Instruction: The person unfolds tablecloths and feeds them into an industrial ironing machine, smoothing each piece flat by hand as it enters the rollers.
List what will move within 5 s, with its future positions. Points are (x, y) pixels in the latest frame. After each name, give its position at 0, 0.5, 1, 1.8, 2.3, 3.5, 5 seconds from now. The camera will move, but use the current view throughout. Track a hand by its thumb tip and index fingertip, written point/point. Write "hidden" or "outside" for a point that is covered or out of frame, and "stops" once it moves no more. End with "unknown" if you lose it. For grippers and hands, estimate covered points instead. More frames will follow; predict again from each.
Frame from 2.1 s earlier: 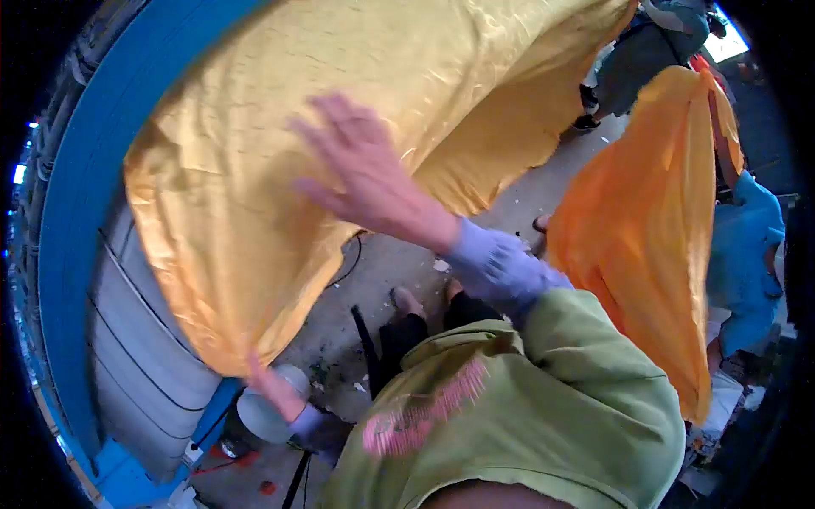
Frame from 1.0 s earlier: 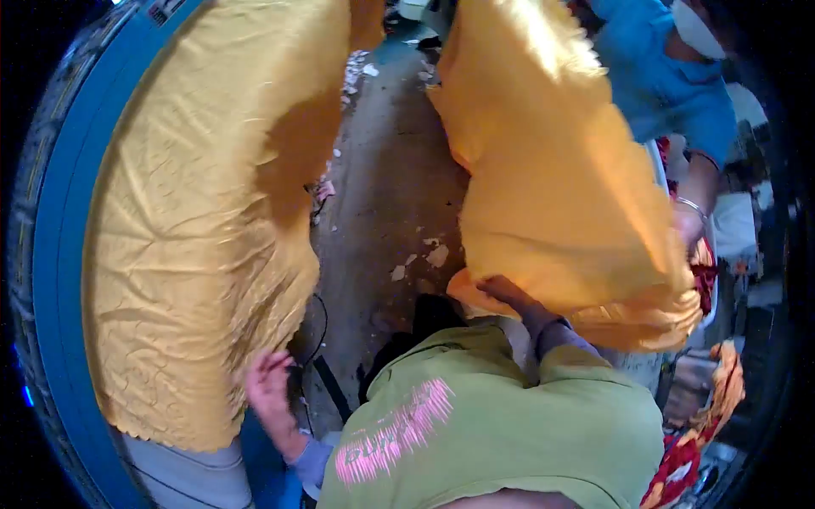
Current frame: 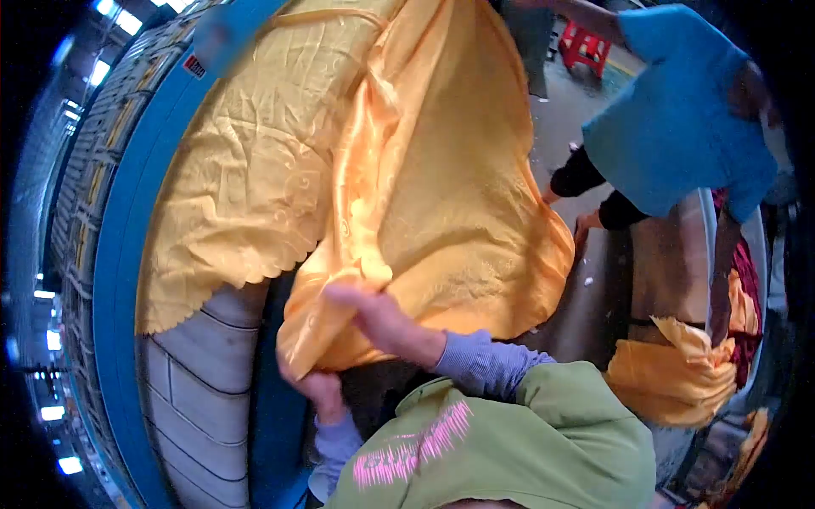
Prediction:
yellow tablecloth: (433, 204) (646, 326) (689, 354) (523, 380) (463, 387) (592, 392) (592, 392)
red patterned tablecloth: hidden hidden hidden (742, 281) (742, 281) (742, 281) (722, 312)
left hand: (293, 344)/(297, 329) (478, 384)/(472, 379) (511, 467)/(499, 463) (447, 445)/(434, 443) (451, 502)/(440, 499) (628, 392)/(627, 368) (596, 414)/(599, 400)
right hand: (334, 286)/(323, 284) (605, 350)/(598, 338) (603, 400)/(583, 392) (420, 438)/(394, 406) (539, 395)/(533, 390) (676, 330)/(675, 324) (734, 320)/(734, 308)

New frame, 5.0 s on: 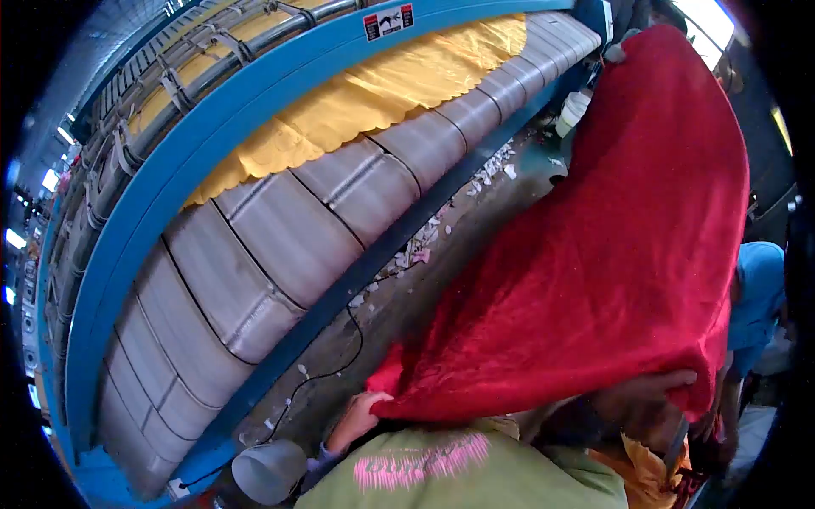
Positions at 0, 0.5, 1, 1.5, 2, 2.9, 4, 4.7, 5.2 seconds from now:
red patterned tablecloth: (611, 255) (433, 254) (359, 244) (279, 280) (280, 310) stops
maroon tablecloth: hidden (619, 220) (619, 220) (619, 220) (619, 220) (647, 344) (529, 271) (581, 282) (580, 288)
left hand: (376, 413)/(389, 396) (375, 449)/(370, 445) (344, 421)/(340, 427) (320, 416)/(324, 403) (183, 433)/(176, 432) (547, 445)/(560, 394) (466, 297)/(465, 291) (474, 356)/(462, 331) (494, 346)/(479, 327)
right hand: (679, 335)/(684, 320) (305, 267)/(307, 259) (283, 301)/(276, 263) (306, 360)/(291, 325) (352, 365)/(335, 350) (602, 388)/(607, 381) (533, 378)/(533, 362) (600, 331)/(595, 321) (562, 374)/(599, 366)

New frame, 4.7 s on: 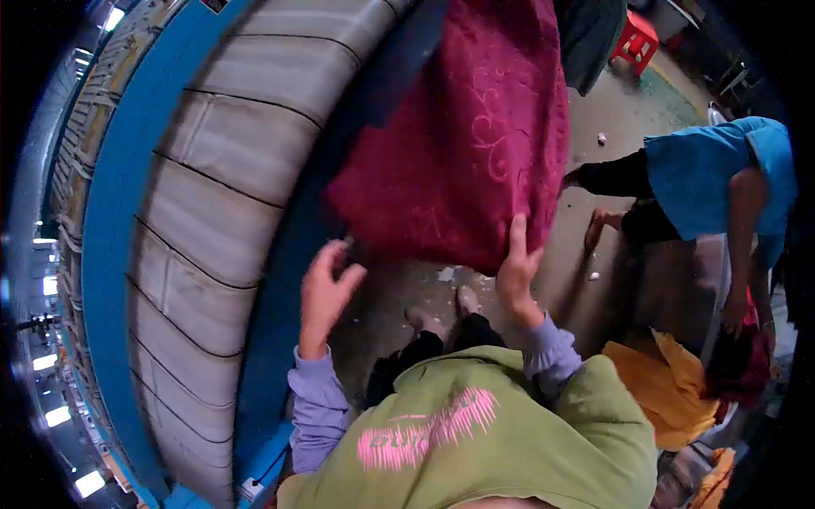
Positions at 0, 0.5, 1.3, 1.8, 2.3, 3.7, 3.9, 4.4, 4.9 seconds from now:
maroon tablecloth: (465, 146) (439, 155) (263, 138) (207, 249) (210, 237) (272, 90) (272, 90) (272, 90) hidden
maroon tablecloth: hidden (689, 359) (689, 359) (689, 359) (689, 359) (508, 228) (511, 227) (438, 161) (437, 169)
left hand: (359, 271)/(340, 244) (388, 252)/(369, 232) (293, 320)/(289, 311) (237, 404)/(235, 403) (260, 319)/(265, 319) (297, 271)/(299, 255) (391, 312)/(348, 246) (333, 226)/(351, 222) (438, 325)/(388, 250)
right hand: (519, 214)/(514, 199) (393, 304)/(413, 302) (198, 268)/(183, 237) (252, 220)/(237, 195) (204, 292)/(193, 268) (368, 309)/(374, 294) (360, 328)/(361, 308) (440, 224)/(423, 205) (437, 296)/(426, 278)

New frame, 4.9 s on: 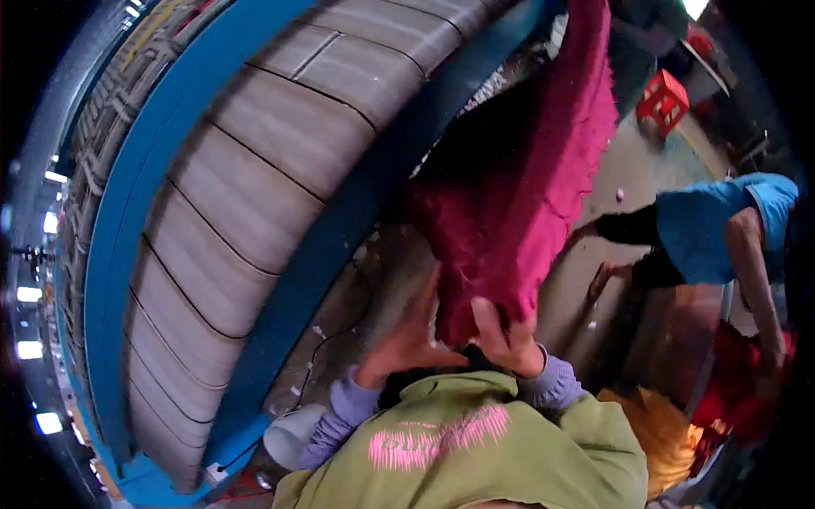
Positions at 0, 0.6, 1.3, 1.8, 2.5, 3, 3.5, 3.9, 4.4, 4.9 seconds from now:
maroon tablecloth: (516, 191) (327, 129) (288, 161) (270, 192) (355, 172) (355, 172) (355, 172) hidden hidden hidden
red patterned tablecloth: (741, 382) (741, 382) (741, 382) (741, 382) (741, 382) (623, 313) (547, 288) (526, 253) (413, 132) (309, 188)
left hand: (462, 339)/(433, 258) (231, 287)/(233, 276) (302, 282)/(299, 276) (239, 348)/(242, 346) (426, 387)/(429, 329) (345, 286)/(347, 246) (305, 399)/(303, 382) (331, 379)/(316, 359) (319, 378)/(322, 360) (257, 359)/(260, 351)
right hand: (473, 310)/(469, 290) (245, 184)/(249, 154) (185, 252)/(185, 231) (352, 296)/(349, 277) (592, 328)/(596, 329) (326, 342)/(336, 329) (555, 246)/(529, 234) (616, 242)/(608, 234) (330, 84)/(331, 79) (249, 278)/(248, 238)

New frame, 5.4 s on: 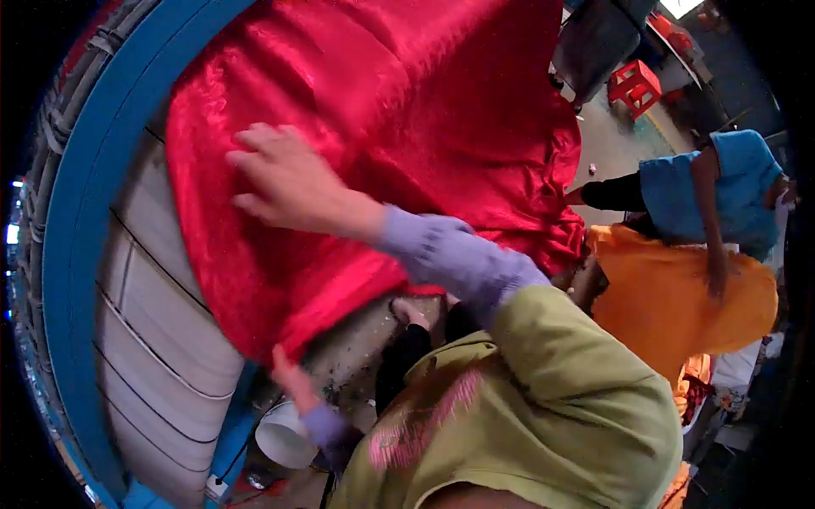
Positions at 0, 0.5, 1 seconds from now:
red patterned tablecloth: (376, 140) (381, 189) (305, 214)
left hand: (285, 346)/(284, 343) (232, 432)/(226, 425) (268, 406)/(260, 396)
right hand: (243, 202)/(236, 153) (255, 219)/(253, 167) (376, 267)/(379, 227)

